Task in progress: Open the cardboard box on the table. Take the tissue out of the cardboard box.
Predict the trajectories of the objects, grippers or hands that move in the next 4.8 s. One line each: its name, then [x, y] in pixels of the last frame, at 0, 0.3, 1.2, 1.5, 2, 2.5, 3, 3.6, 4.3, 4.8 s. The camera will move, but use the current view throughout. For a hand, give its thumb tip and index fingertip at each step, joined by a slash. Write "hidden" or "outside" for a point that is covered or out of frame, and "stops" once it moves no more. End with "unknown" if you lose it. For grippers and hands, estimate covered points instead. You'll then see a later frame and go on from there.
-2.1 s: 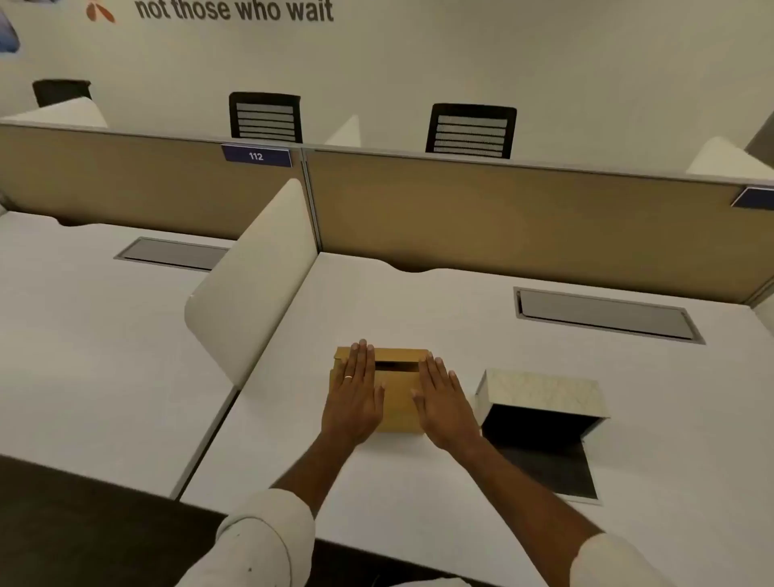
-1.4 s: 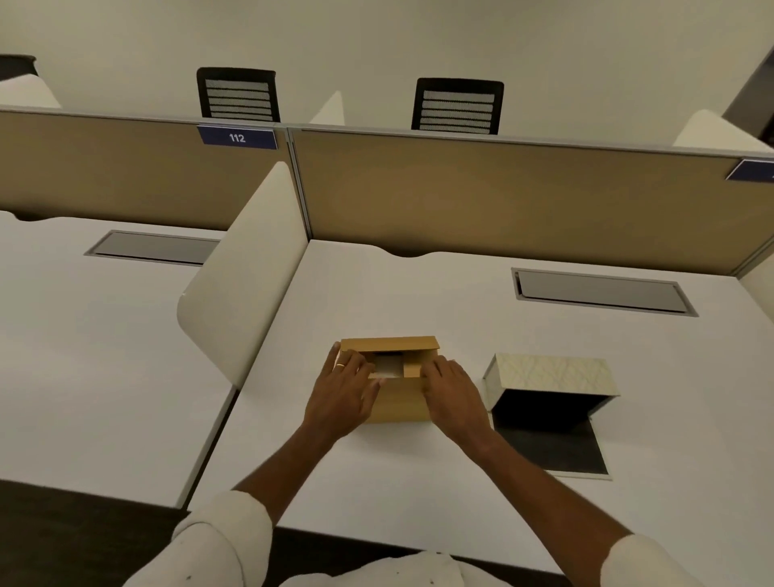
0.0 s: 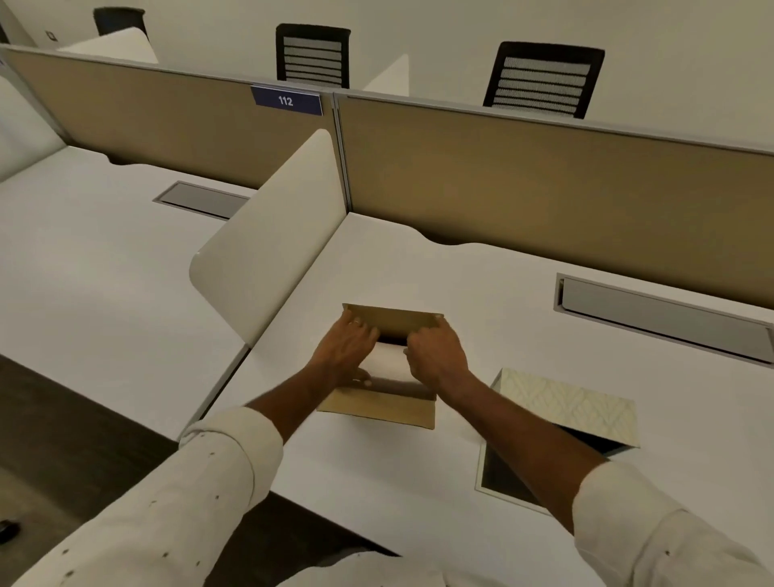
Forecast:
white tissue stack: [387, 366] [387, 366] [387, 366] [383, 366] [389, 375] [385, 380] [382, 384] [377, 384] [370, 325] [365, 306]
left hand: [368, 379]/[366, 333] [348, 390]/[373, 304] [342, 391]/[370, 321] [377, 346]/[388, 332] [374, 378]/[386, 351] [371, 385]/[383, 367] [374, 389]/[380, 376] [356, 391]/[372, 367] [344, 328]/[357, 286] [335, 283]/[337, 265]
right hand: [411, 351]/[419, 360] [417, 366]/[424, 308] [410, 333]/[414, 326] [396, 345]/[397, 341] [391, 364]/[405, 369] [385, 376]/[402, 381] [385, 382]/[401, 377] [375, 389]/[383, 372] [375, 341]/[390, 316] [384, 304]/[392, 282]

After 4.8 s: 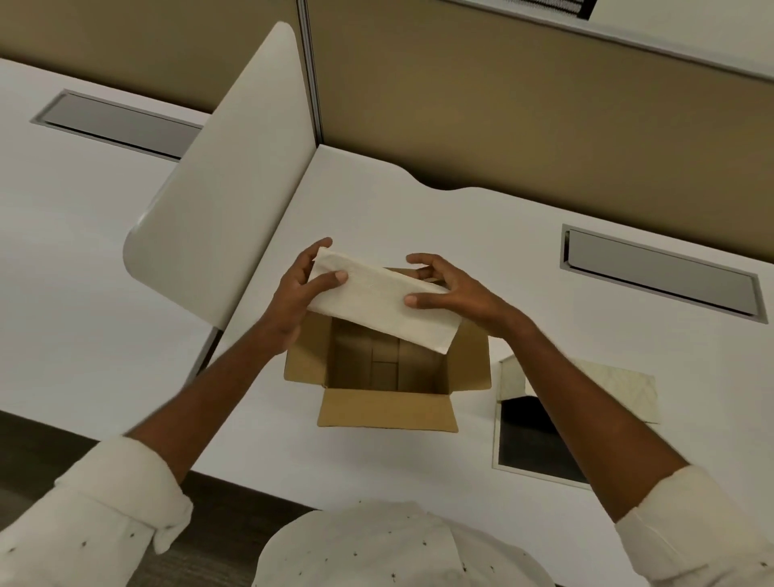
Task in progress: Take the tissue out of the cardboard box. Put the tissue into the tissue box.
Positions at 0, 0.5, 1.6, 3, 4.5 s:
white tissue stack: [382, 300] [407, 343] [582, 485] [575, 459] [566, 436]
left hand: [343, 275]/[335, 241] [355, 318]/[359, 313] [547, 474]/[519, 410] [540, 445]/[523, 430] [525, 413]/[502, 405]
right hand: [406, 297]/[407, 261] [450, 325]/[462, 305] [632, 506]/[631, 470] [628, 482]/[609, 461] [625, 436]/[622, 434]

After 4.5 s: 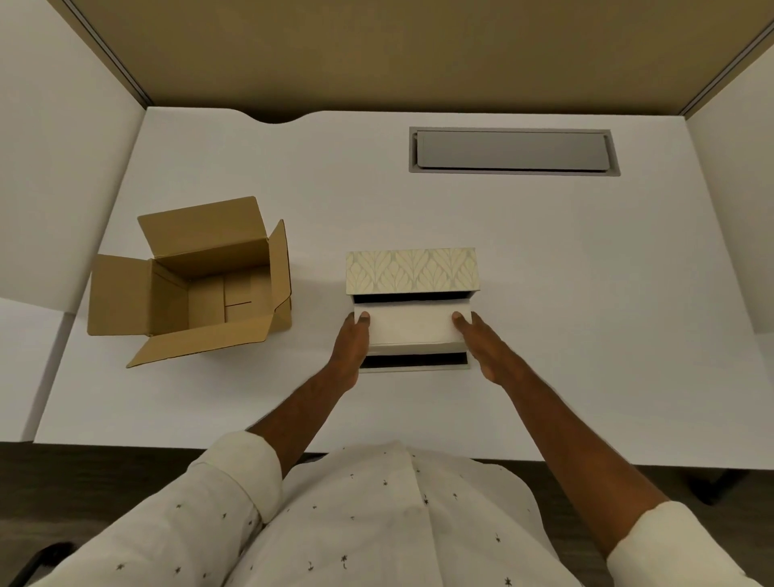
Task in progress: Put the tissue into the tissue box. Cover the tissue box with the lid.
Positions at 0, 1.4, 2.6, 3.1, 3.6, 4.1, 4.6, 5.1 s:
white tissue stack: [411, 327] [410, 329] [409, 332] [409, 330] [409, 336] [406, 343] hidden hidden
patterned cream tissue box with hinged lid: [411, 276] [411, 276] [411, 281] [411, 277] [411, 286] [413, 309] [412, 316] [413, 324]
left hand: [361, 314]/[353, 315] [359, 316]/[356, 322] [440, 382]/[425, 330] [433, 381]/[425, 331] [425, 378]/[422, 329] [426, 388]/[425, 340] [409, 408]/[405, 361] [384, 378]/[380, 339]
right hand: [457, 311]/[471, 313] [456, 314]/[465, 316] [408, 279]/[409, 255] [409, 272]/[410, 249] [408, 286]/[408, 263] [410, 312]/[409, 287] [413, 332]/[413, 302] [415, 354]/[416, 324]

